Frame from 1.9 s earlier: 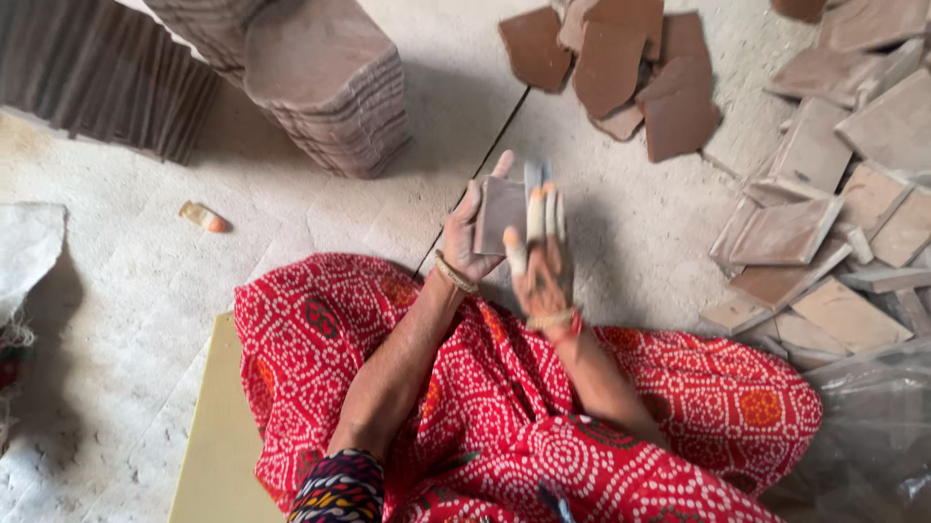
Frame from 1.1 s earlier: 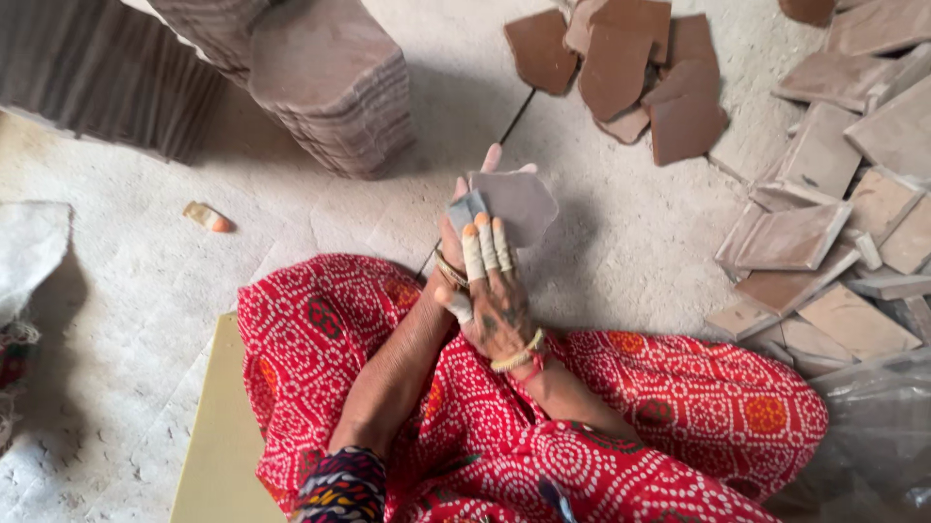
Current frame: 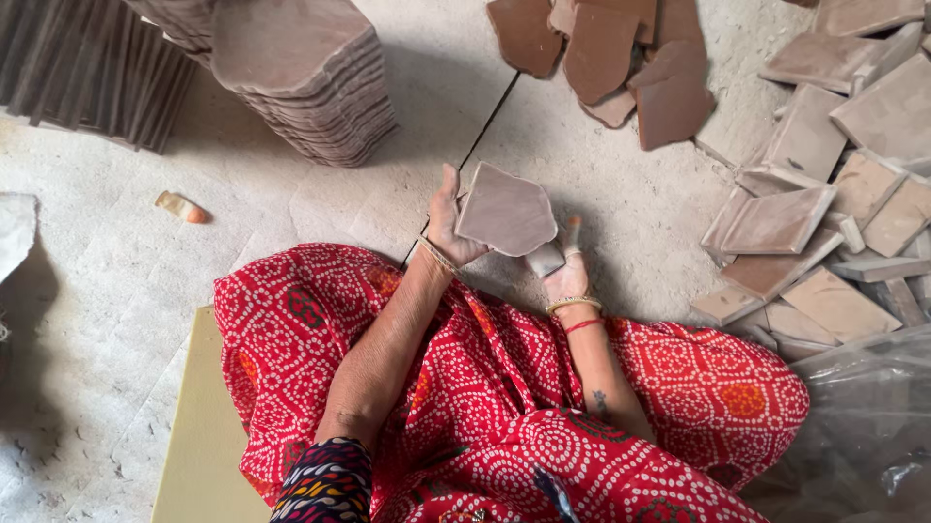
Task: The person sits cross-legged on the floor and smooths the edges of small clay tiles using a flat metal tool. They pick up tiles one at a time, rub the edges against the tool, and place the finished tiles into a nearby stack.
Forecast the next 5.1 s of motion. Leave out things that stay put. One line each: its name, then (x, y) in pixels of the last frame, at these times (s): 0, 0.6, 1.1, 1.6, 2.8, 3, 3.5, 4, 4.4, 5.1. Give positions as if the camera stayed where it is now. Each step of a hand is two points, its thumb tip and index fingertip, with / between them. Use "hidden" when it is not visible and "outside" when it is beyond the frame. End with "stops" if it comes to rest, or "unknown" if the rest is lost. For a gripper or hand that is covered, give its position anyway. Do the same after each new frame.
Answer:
small grey-brown clay tile: (506, 211) (520, 203) (517, 203) (528, 220) (525, 226) (514, 244) (512, 236) (540, 241) (521, 263) (537, 256)
flat metal scraper: (544, 259) (549, 267) (531, 276) (556, 221) (552, 229) (533, 225) (531, 219) (596, 234) (533, 243) (573, 241)
left hand: (439, 160)/(505, 179) (483, 187)/(471, 178) (508, 199)/(492, 180) (514, 222)/(519, 209) (529, 240)/(523, 234) (519, 248)/(523, 241) (524, 240)/(518, 236) (536, 254)/(535, 238) (534, 266)/(536, 249) (537, 268)/(540, 248)
right hand: (574, 221)/(553, 220) (560, 256)/(566, 245) (548, 275)/(546, 250) (563, 244)/(571, 228) (575, 267)/(572, 241) (553, 264)/(544, 239) (549, 261)/(549, 230) (597, 284)/(600, 256) (563, 280)/(558, 258) (582, 284)/(584, 260)

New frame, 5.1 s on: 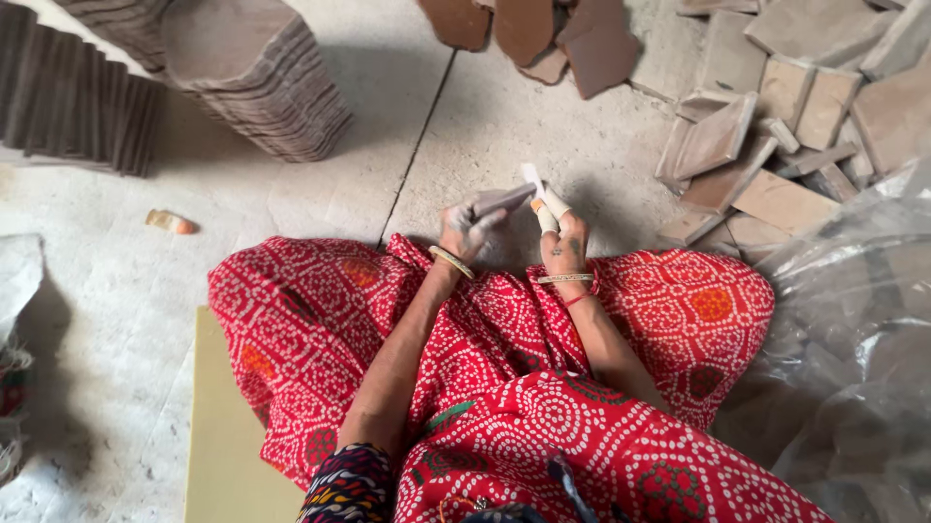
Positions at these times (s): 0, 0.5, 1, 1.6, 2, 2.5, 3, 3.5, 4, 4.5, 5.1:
small grey-brown clay tile: (503, 200) (476, 220) (483, 221) (468, 222) (469, 223) (474, 223) (486, 223) (496, 233) (497, 230) (494, 233) (494, 225)
flat metal scraper: (534, 182) (474, 195) (480, 193) (496, 203) (497, 203) (487, 183) (495, 177) (496, 188) (497, 184) (494, 187) (495, 178)
left hand: (506, 212)/(504, 193) (483, 230)/(483, 208) (487, 228)/(489, 211) (472, 234)/(471, 220) (472, 245)/(474, 219) (486, 241)/(480, 227) (494, 238)/(497, 208) (498, 251)/(496, 231) (497, 249)/(495, 225) stops
right hand: (550, 220)/(547, 197) (506, 236)/(501, 219) (509, 228)/(499, 209) (490, 215)/(500, 200) (493, 200)/(499, 189) (483, 194)/(499, 177) (501, 190)/(518, 169) (497, 204)/(514, 185) (500, 205)/(512, 185) stops

